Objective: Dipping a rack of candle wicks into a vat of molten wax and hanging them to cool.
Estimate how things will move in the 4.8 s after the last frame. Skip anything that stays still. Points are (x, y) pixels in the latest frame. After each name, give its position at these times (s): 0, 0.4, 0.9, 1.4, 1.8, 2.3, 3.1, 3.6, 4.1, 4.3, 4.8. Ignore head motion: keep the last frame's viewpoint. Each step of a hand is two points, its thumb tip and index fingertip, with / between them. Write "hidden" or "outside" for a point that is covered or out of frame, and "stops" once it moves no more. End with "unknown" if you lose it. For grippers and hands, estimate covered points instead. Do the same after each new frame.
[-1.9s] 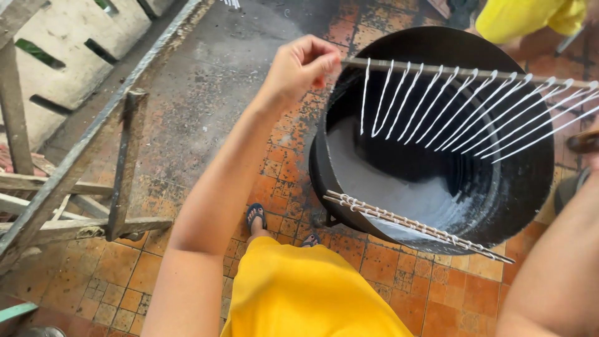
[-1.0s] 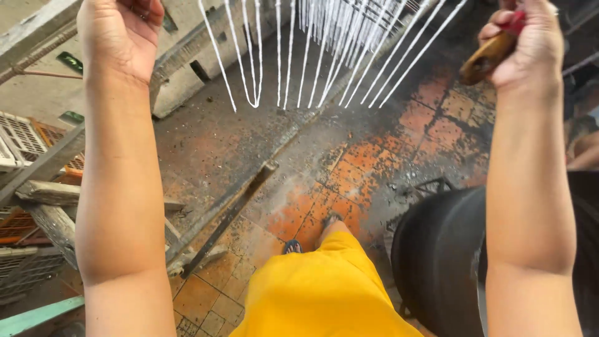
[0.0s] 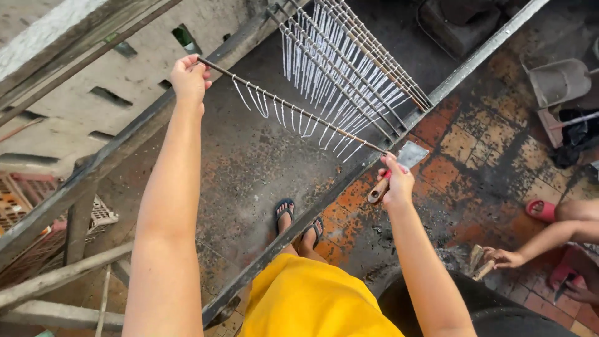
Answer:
wooden rod with white wicks: (295, 108) (309, 92) (315, 83) (317, 79) stops
metal scraper with red and wooden handle: (393, 171) (391, 164) (380, 163) (375, 162) (376, 161) (352, 156) (280, 91) (274, 117) (284, 96) (284, 101) (302, 125)
left hand: (199, 66)/(198, 58) (232, 35)/(236, 28) (242, 24)/(251, 17) (245, 21)/(256, 12) (247, 20)/(257, 10) (305, 102)/(309, 99) (283, 93)/(279, 96) (275, 121)/(270, 122) (287, 98)/(283, 96) (285, 105)/(282, 105) (305, 128)/(304, 124)
right hand: (387, 158)/(387, 156) (381, 156)/(378, 157) (370, 156)/(365, 163) (365, 155)/(359, 163) (366, 154)/(361, 161) (357, 147)/(356, 146) (357, 124)/(367, 108) (360, 126)/(372, 115) (355, 125)/(365, 114) (359, 129)/(369, 118) (360, 132)/(368, 120)

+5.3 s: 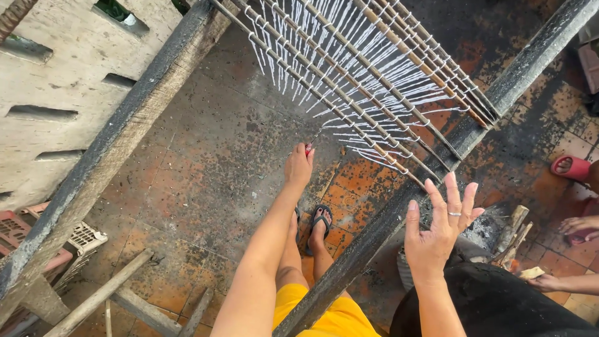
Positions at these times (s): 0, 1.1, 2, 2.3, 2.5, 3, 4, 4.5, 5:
metal scraper with red and wooden handle: (309, 148) (329, 174) (352, 176) (413, 112) (433, 72) (422, 58) (414, 73) (418, 79) (319, 235)
left hand: (312, 149)/(306, 149) (327, 181)/(320, 178) (377, 186)/(351, 179) (437, 115)/(413, 110) (458, 71)/(437, 78) (445, 47)/(413, 64) (431, 62)/(419, 83) (451, 70)/(404, 88) (339, 246)/(312, 231)
right hand: (414, 201)/(427, 182) (430, 215)/(441, 201) (518, 10)/outside outside outside outside (320, 5)/outside outside (510, 130)/(515, 148)

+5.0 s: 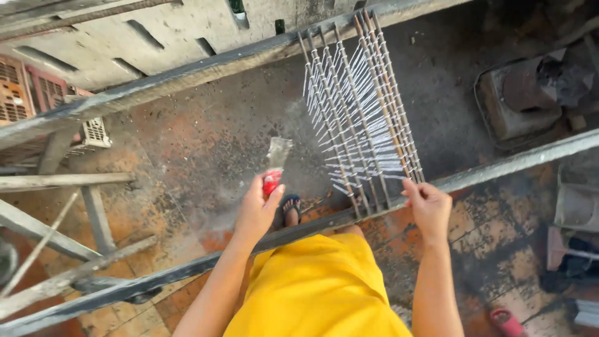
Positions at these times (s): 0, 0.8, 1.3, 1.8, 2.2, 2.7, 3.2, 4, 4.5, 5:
metal scraper with red and wooden handle: (273, 175) outside outside outside outside outside outside outside outside outside
left hand: (280, 184)/(271, 174) outside outside outside outside outside outside outside outside outside
right hand: (404, 183)/(404, 196) outside outside outside outside outside outside outside outside outside

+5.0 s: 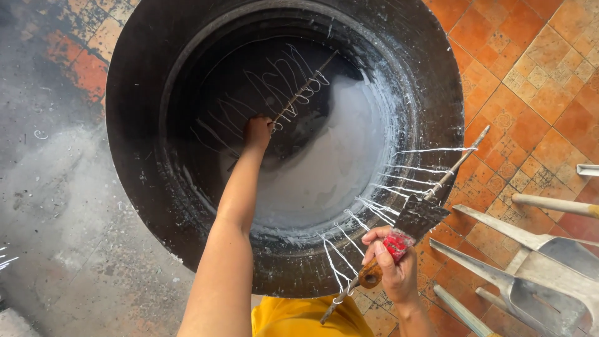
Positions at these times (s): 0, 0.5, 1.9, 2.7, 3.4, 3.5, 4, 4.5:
wooden rod with white wicks: (278, 119) (280, 119) (292, 122) (322, 155) (327, 145) (326, 144) (333, 148) (339, 144)
metal scraper with red and wooden handle: (399, 242) (394, 240) (362, 126) (381, 151) (388, 149) (387, 148) (392, 143) (395, 139)
left hand: (273, 124)/(271, 126) (275, 125)/(273, 129) (270, 157)/(271, 158) (244, 234)/(233, 221) (299, 192)/(292, 184) (303, 189)/(297, 183) (247, 223)/(234, 210) (254, 216)/(252, 209)
right hand: (377, 247)/(365, 260) (375, 240)/(364, 244) (366, 134)/(347, 112) (381, 167)/(379, 154) (388, 167)/(386, 152) (388, 164)/(385, 150) (383, 159)/(387, 146) (395, 156)/(393, 142)

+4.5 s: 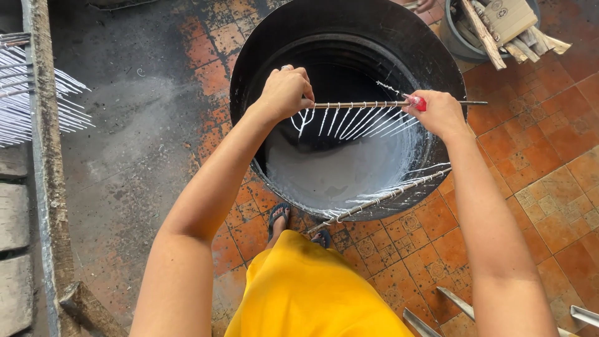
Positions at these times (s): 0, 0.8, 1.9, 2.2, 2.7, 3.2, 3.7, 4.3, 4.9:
wooden rod with white wicks: (374, 104) (373, 99) (384, 75) (385, 53) (388, 22) (396, 14) (405, 27) (420, 22) (430, 26)
metal scraper with red and wooden handle: (412, 100) (415, 97) (420, 122) (382, 122) (364, 112) (349, 142) (344, 101) (330, 126) (341, 108)
left hand: (311, 105)/(312, 101) (289, 103)/(290, 91) (284, 86)/(287, 87) (276, 74)/(279, 77) (270, 54)/(274, 60) (285, 53)/(289, 57) (304, 64)/(307, 68) (311, 60)/(315, 65) (320, 62)/(323, 67)
right hand: (408, 111)/(410, 104) (410, 108)/(412, 101) (411, 133)/(424, 126) (378, 132)/(387, 126) (363, 119)/(371, 114) (352, 148)/(359, 146) (344, 106)/(348, 105) (331, 133)/(337, 131) (341, 112)/(345, 109)

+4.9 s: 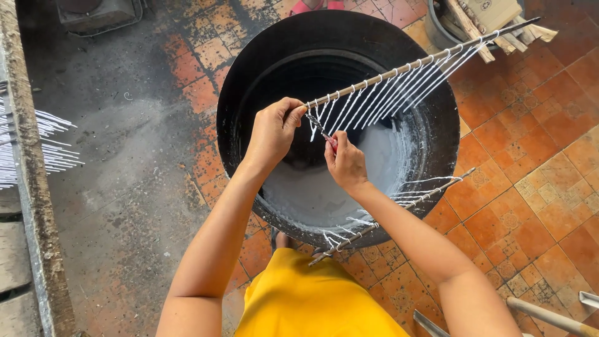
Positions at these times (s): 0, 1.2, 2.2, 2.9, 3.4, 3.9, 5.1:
wooden rod with white wicks: (412, 66) (385, 96) (375, 105) (386, 107) (259, 86) outside outside
metal scraper with red and wooden handle: (329, 139) (334, 184) (311, 169) (457, 139) (464, 28) (33, 83) outside
left hand: (302, 107)/(306, 110) (293, 141)/(296, 142) (285, 145)/(288, 146) (279, 144)/(283, 147) (65, 203)/(77, 207) outside outside
right hand: (330, 144)/(334, 140) (337, 191)/(346, 189) (314, 173)/(320, 170) (430, 150)/(448, 163) outside outside/(4, 62) outside

